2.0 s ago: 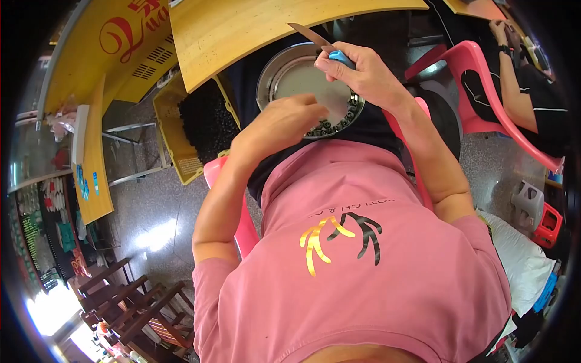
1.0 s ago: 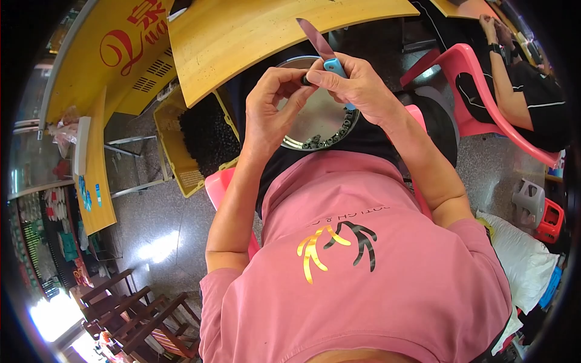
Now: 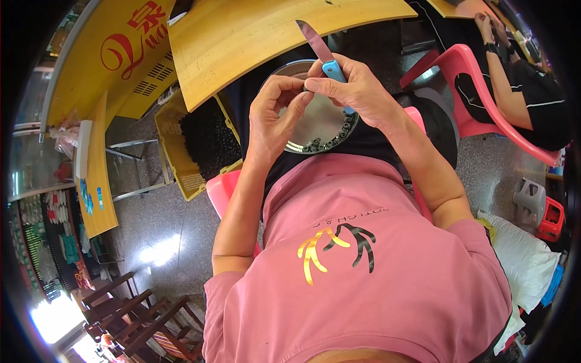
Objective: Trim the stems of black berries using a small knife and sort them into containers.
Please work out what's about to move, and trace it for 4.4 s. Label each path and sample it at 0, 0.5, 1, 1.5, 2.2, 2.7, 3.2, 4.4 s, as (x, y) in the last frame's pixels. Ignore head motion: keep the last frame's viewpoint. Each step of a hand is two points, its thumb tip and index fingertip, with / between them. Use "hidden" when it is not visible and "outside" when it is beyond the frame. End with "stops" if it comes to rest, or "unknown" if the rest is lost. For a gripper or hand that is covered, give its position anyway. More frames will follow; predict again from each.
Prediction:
small knife with blue handle: (330, 63) (328, 63) (317, 73) (307, 85) (315, 80) (323, 68) (329, 61) (328, 64)
black berry: (305, 87) (304, 87) (294, 86) (287, 82) (289, 102) hidden hidden hidden
left hand: (310, 95)/(305, 86) (307, 95)/(304, 86) (295, 91)/(294, 85) (288, 89)/(287, 80) (289, 109)/(284, 98) (230, 124)/(230, 114) (319, 138)/(321, 128) (303, 91)/(297, 77)
right hand: (309, 82)/(312, 78) (311, 82)/(310, 82) (310, 82)/(310, 76) (308, 91)/(307, 80) (315, 83)/(313, 74) (319, 74)/(321, 65) (324, 69)/(327, 64) (309, 77)/(309, 80)

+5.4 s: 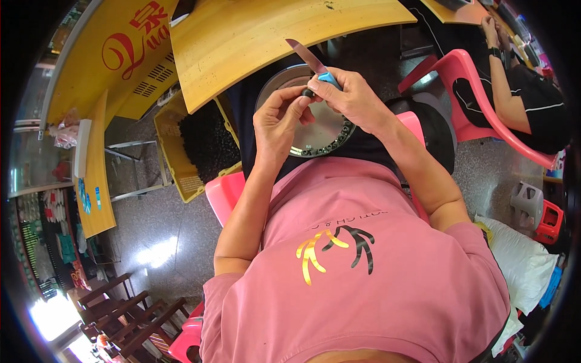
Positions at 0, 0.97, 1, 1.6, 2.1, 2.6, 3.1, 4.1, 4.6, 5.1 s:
small knife with blue handle: (324, 74) (323, 79) (322, 79) (349, 55) (354, 51) (339, 62) (341, 62) (313, 82) (326, 77) (325, 79)
black berry: hidden hidden hidden hidden hidden (322, 89) (316, 82) (294, 80) (299, 87) (305, 98)
left hand: (306, 98)/(308, 90) (301, 107)/(301, 96) (300, 107)/(300, 97) (206, 136)/(200, 121) (324, 97)/(326, 94) (326, 96)/(317, 87) (318, 90)/(310, 82) (294, 84)/(293, 81) (295, 93)/(296, 85) (302, 103)/(303, 96)
right hand: (312, 85)/(311, 91) (307, 93)/(306, 99) (307, 93)/(307, 99) (334, 64)/(334, 71) (339, 60)/(337, 66) (323, 79)/(325, 79) (324, 78)/(322, 81) (316, 87)/(319, 80) (322, 81)/(325, 76) (311, 89)/(306, 96)

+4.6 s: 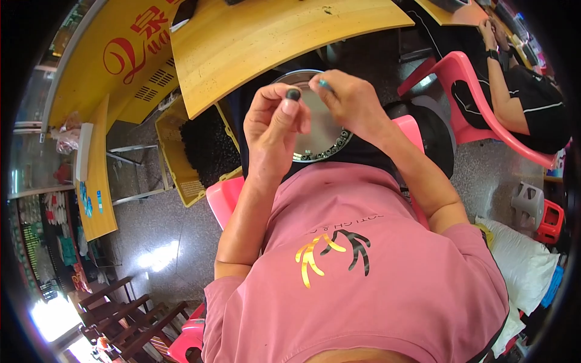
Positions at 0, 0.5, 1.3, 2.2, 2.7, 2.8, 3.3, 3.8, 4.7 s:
small knife with blue handle: (321, 83) (319, 85) (302, 102) (333, 70) (350, 51) (349, 51) (342, 54) (339, 57) (333, 69)
black berry: (293, 94) (300, 105) (281, 101) (214, 132) hidden hidden hidden hidden hidden
left hand: (290, 100)/(291, 92) (298, 110)/(299, 102) (278, 105)/(280, 98) (216, 137)/(207, 130) (302, 118)/(304, 99) (312, 110)/(313, 88) (311, 99)/(314, 90) (307, 98)/(309, 91) (310, 96)/(309, 84)
right hand: (318, 86)/(320, 81) (305, 96)/(301, 102) (302, 106)/(305, 99) (325, 75)/(329, 70) (340, 56)/(343, 51) (340, 56)/(343, 52) (335, 62)/(339, 56) (333, 65)/(337, 61) (315, 83)/(314, 84)

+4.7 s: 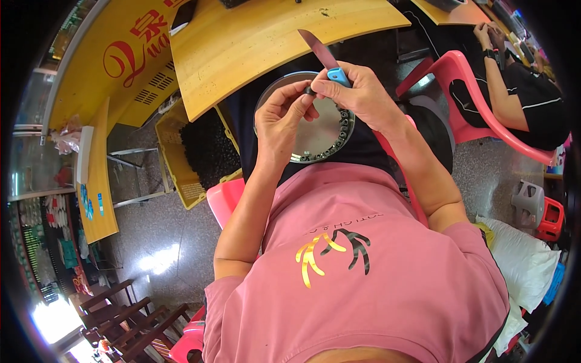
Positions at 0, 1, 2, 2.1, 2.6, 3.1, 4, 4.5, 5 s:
small knife with blue handle: (333, 70) (328, 73) (309, 93) (308, 93) (335, 67) (354, 48) (332, 66) (332, 68) (326, 73)
black berry: (310, 91) (307, 95) (287, 91) (286, 91) (195, 118) hidden hidden hidden hidden
black berry: hidden hidden hidden hidden hidden hidden (315, 85) (307, 85) (298, 87)
left hand: (310, 96)/(310, 85) (307, 101)/(308, 93) (287, 98)/(289, 93) (286, 98)/(288, 92) (198, 124)/(191, 118) (303, 102)/(307, 89) (316, 91)/(311, 81) (310, 89)/(307, 78) (298, 92)/(301, 85)
right hand: (316, 83)/(314, 85) (311, 88)/(312, 94) (313, 98)/(312, 89) (312, 98)/(310, 89) (331, 71)/(334, 66) (349, 54)/(353, 46) (321, 76)/(324, 78) (312, 80)/(312, 85) (313, 83)/(316, 85)

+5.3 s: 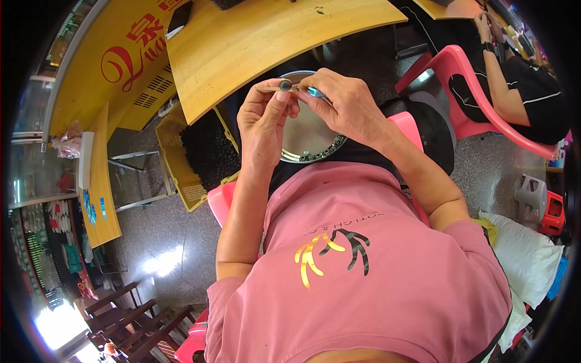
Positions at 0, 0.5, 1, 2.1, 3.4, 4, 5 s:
small knife with blue handle: (306, 90) (308, 87) (329, 73) (343, 52) (324, 70) stops
black berry: (285, 85) (287, 86) (285, 109) hidden hidden hidden hidden
left hand: (283, 90)/(286, 84) (288, 92)/(288, 84) (280, 115)/(278, 104) (320, 106)/(325, 102) (300, 96)/(297, 84) (304, 96)/(296, 82) (302, 99)/(297, 90)
right hand: (302, 95)/(307, 86) (308, 90)/(312, 84) (321, 78)/(325, 72) (336, 57)/(343, 49) (306, 83)/(307, 85) (308, 80)/(304, 89) (309, 80)/(308, 93)

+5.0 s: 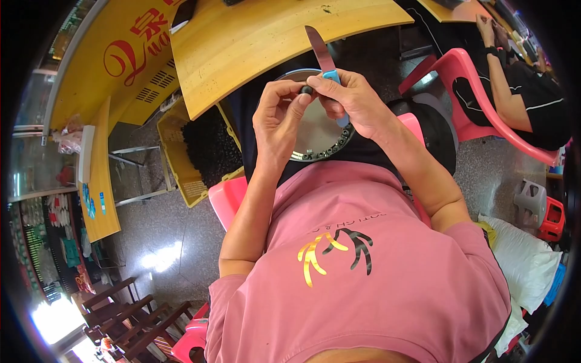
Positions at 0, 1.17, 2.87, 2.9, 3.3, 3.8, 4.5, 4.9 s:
small knife with blue handle: (330, 72) (349, 54) (331, 69) (331, 69) (330, 70) (330, 69) (332, 67) (309, 90)
black berry: hidden hidden (305, 88) (305, 89) (304, 86) (303, 88) (304, 92) (286, 86)
left hand: (307, 97)/(302, 88) (184, 123)/(174, 115) (316, 96)/(309, 81) (315, 96)/(307, 80) (308, 94)/(301, 83) (304, 94)/(305, 86) (305, 98)/(304, 86) (285, 94)/(284, 85)
right hand: (315, 78)/(314, 91) (334, 63)/(329, 70) (310, 86)/(311, 87) (309, 85)/(310, 87) (312, 79)/(311, 83) (311, 83)/(307, 82) (312, 84)/(310, 81) (309, 95)/(312, 86)

